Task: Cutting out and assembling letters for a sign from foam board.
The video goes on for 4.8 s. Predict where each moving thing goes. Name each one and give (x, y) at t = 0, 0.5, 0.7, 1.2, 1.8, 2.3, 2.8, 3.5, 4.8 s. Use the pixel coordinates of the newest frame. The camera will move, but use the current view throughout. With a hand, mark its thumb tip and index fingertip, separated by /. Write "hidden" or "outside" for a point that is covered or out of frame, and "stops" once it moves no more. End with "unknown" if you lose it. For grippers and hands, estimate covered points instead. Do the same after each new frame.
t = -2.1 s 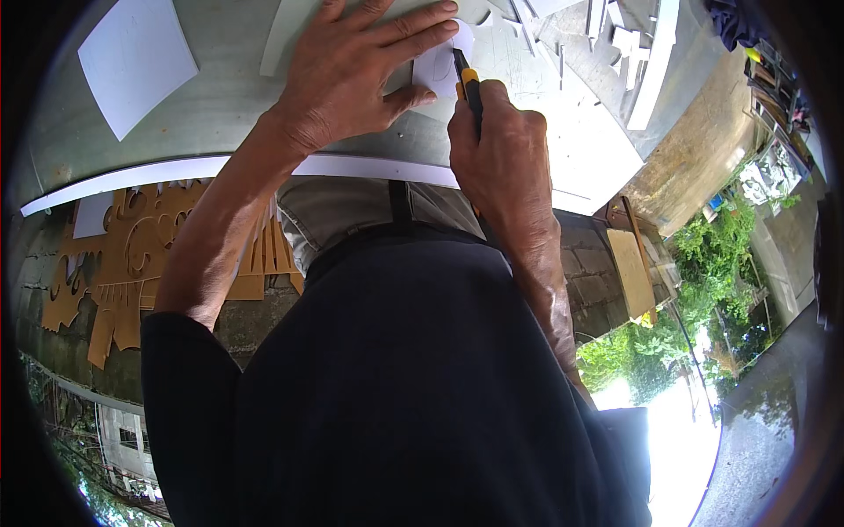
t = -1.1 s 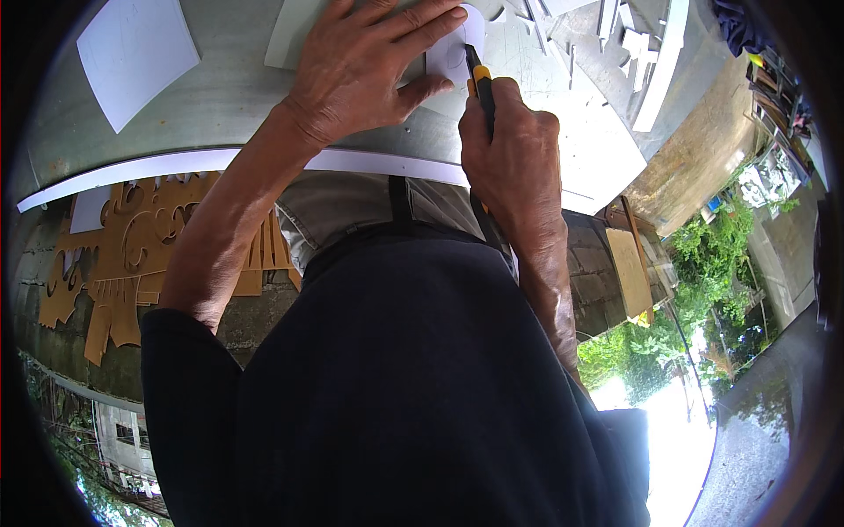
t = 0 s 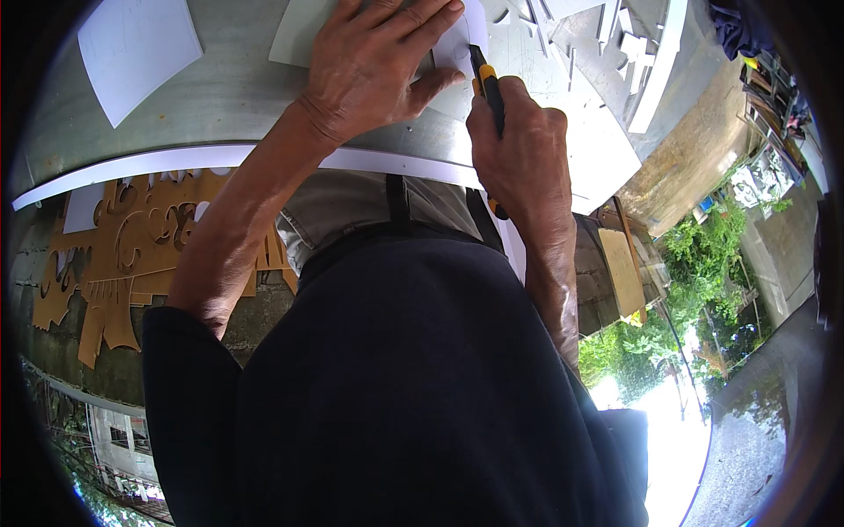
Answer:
yellow and black utility knife: (493, 97) (512, 94) (516, 87) (502, 92) (508, 90) (490, 96) (505, 96) (504, 89) (498, 114)
white foam board letter D: (459, 40) (457, 38) (460, 45) (461, 46) (462, 48) (459, 46) (462, 49) (459, 49) (457, 56)
left hand: (456, 71)/(447, 7) (428, 60)/outside (429, 65)/(480, 20) (431, 66)/(453, 25) (428, 57)/(460, 20) (446, 47)/(457, 22) (446, 61)/(461, 26) (432, 74)/(447, 34) (442, 78)/(454, 42)
right hand: (478, 101)/(490, 110) (496, 88)/(511, 95) (503, 88)/(517, 93) (497, 102)/(506, 105) (501, 95)/(515, 98) (481, 99)/(493, 107) (502, 104)/(512, 109) (514, 108)/(516, 109) (484, 120)/(500, 128)

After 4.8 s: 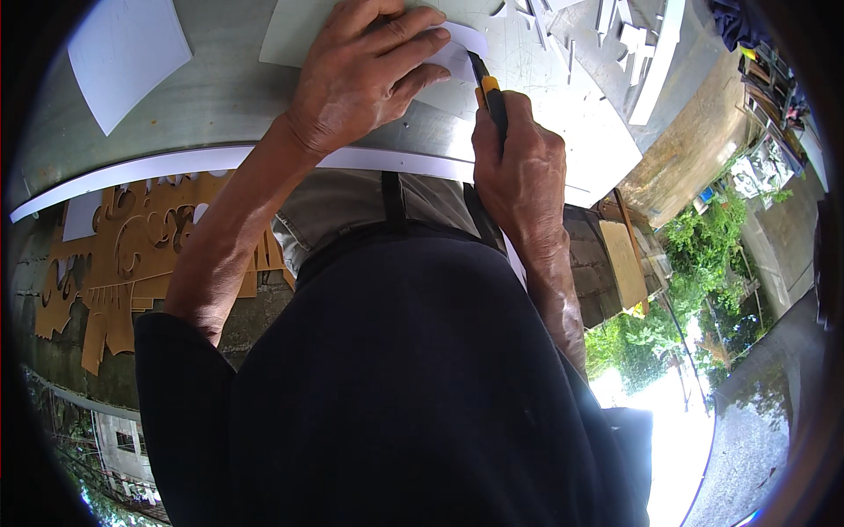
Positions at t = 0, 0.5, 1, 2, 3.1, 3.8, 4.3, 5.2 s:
yellow and black utility knife: (496, 108) (496, 108) (487, 106) (487, 106) (505, 112) (599, 162) (578, 116) (504, 94)
white foam board letter D: (452, 50) (450, 45) (451, 46) (455, 44) (455, 49) (567, 188) (559, 96) (431, 23)
left hand: (437, 72)/(449, 36) (435, 71)/(449, 34) (439, 68)/(449, 34) (440, 66)/(446, 35) (437, 54)/(444, 31) (581, 255)/(615, 276) (574, 133)/(589, 118) (416, 24)/outside
right hand: (482, 115)/(498, 122) (482, 115)/(494, 118) (472, 117)/(490, 121) (476, 113)/(492, 115) (486, 126)/(497, 114) (574, 108)/(619, 109) (559, 113)/(591, 88) (487, 102)/(495, 98)

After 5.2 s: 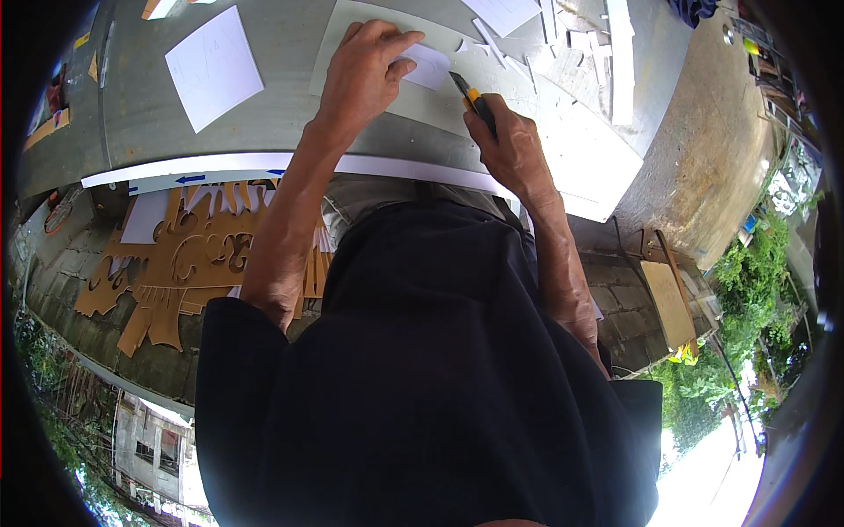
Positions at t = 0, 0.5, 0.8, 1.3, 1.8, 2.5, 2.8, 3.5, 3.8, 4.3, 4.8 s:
yellow and black utility knife: (483, 111) (468, 93) (468, 91) (466, 85) (459, 90) (456, 102) (484, 112) (479, 91) (477, 91) (471, 90) (474, 78)
white foam board letter D: (422, 66) (422, 64) (423, 66) (422, 64) (422, 64) (426, 65) (431, 65) (438, 64) stops
left hand: (412, 68)/(419, 36) (428, 86)/(429, 47) (429, 86)/(432, 50) (424, 84)/(426, 46) (425, 81)/(427, 47) (429, 88)/(434, 52) (428, 85)/(440, 49) (431, 91)/(431, 38) stops
right hand: (469, 117)/(479, 116) (461, 103)/(477, 107) (462, 102)/(477, 105) (467, 98)/(483, 101) (463, 114)/(473, 112) (450, 113)/(464, 122) (471, 112)/(482, 131) (470, 99)/(487, 106) (469, 99)/(486, 106) (469, 102)/(484, 107) (465, 87)/(484, 94)

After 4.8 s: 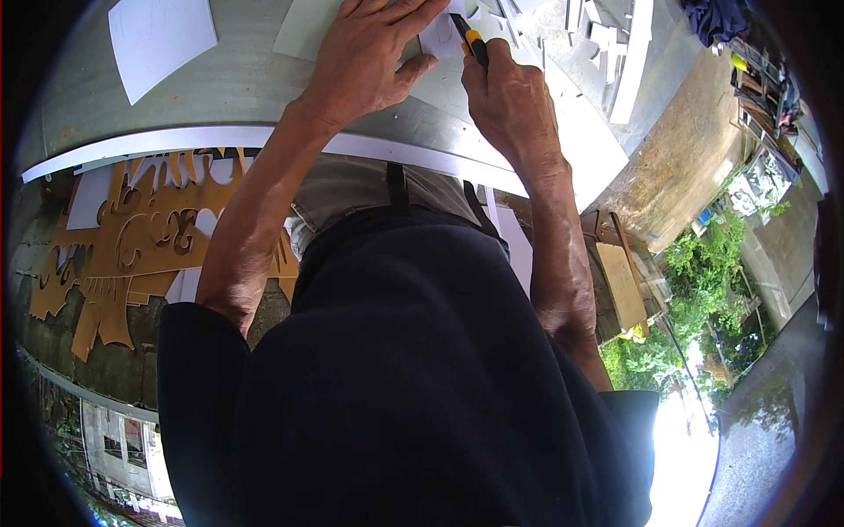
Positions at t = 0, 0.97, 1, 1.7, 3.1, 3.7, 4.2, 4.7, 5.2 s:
yellow and black utility knife: (480, 51) (472, 56) (471, 55) (471, 62) (469, 64) (512, 63) (538, 62) (553, 96) (657, 178)
white foam board letter D: (442, 28) (442, 26) (443, 25) (442, 25) (442, 22) (451, 19) (466, 35) (462, 75) (540, 166)
left hand: (426, 58)/outside (427, 57)/(438, 1) (427, 57)/(438, 2) (430, 57)/(434, 2) (445, 52)/(430, 4) (444, 49)/outside (449, 61)/(438, 9) (457, 86)/(472, 56) (496, 145)/(561, 179)
right hand: (468, 61)/(487, 71) (471, 83)/(485, 84) (470, 84)/(484, 84) (466, 82)/(482, 88) (458, 83)/(475, 87) (491, 55)/(509, 64) (491, 62)/(515, 36) (501, 114)/(524, 69) (571, 172)/(640, 136)

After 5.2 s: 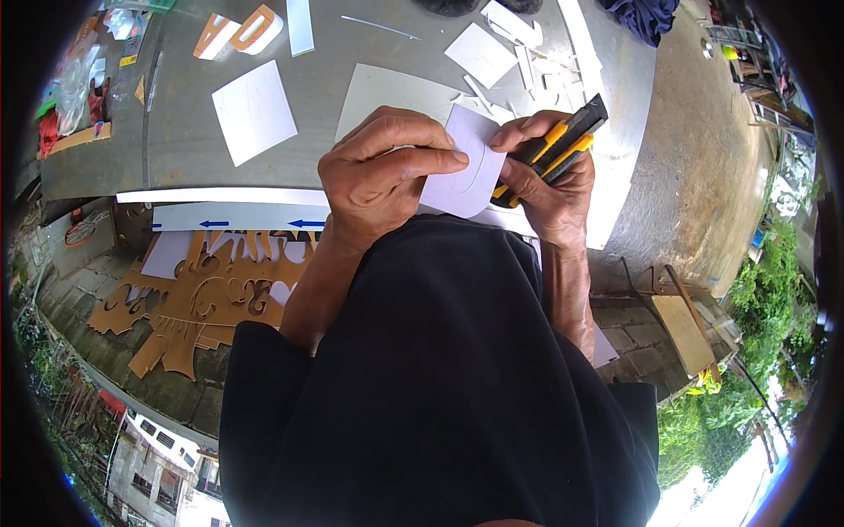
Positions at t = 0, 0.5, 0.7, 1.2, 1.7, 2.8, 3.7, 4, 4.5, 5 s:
yellow and black utility knife: (554, 148) (575, 142) (571, 135) (490, 145) (492, 158) (468, 134) (453, 129) (446, 122) (448, 128) (452, 128)
white foam board letter D: (466, 163) (484, 161) (482, 157) (438, 122) (449, 112) (423, 116) (421, 118) (424, 117) stops
left hand: (443, 161)/(463, 159) (461, 161)/(478, 163) (459, 158)/(476, 153) (436, 118)/(434, 113) (447, 115)/(448, 91) (427, 137)/(422, 109) (427, 137)/(424, 110) (428, 137)/(425, 112) (428, 137)/(425, 110) (429, 145)/(424, 114)
right hand: (496, 167)/(524, 127) (508, 165)/(542, 127) (507, 156)/(533, 118) (469, 134)/(472, 126) (479, 150)/(490, 158) (460, 139)/(471, 134) (451, 139)/(463, 137) stops

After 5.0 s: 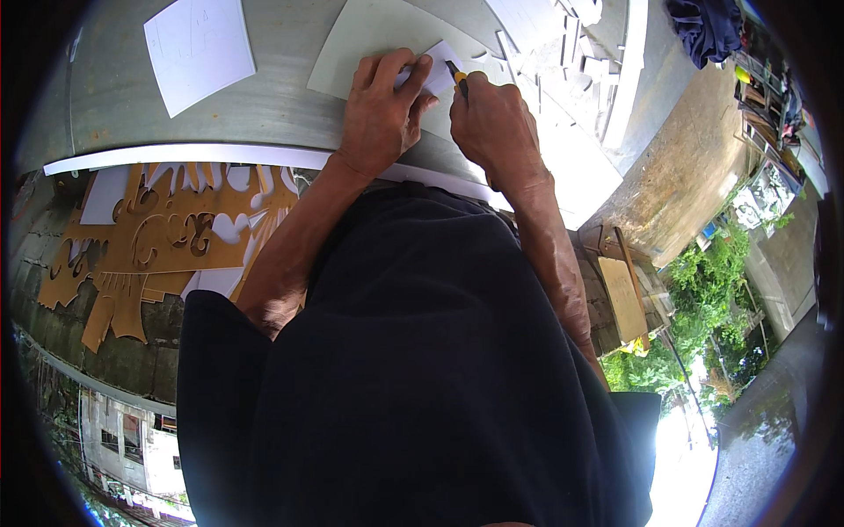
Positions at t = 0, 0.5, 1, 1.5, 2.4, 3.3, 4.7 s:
yellow and black utility knife: (463, 87) (458, 91) (458, 102) (457, 104) (453, 108) (463, 100) (459, 82)
left hand: (427, 99)/(433, 63) (428, 100)/(433, 63) (425, 99)/(435, 61) (429, 100)/(434, 62) (423, 104)/(432, 67) (427, 89)/(451, 47) (422, 98)/(451, 48)
right hand: (462, 105)/(470, 106) (451, 105)/(464, 105) (442, 105)/(459, 113) (444, 101)/(459, 114) (442, 103)/(456, 115) (450, 96)/(463, 107) (447, 88)/(464, 98)

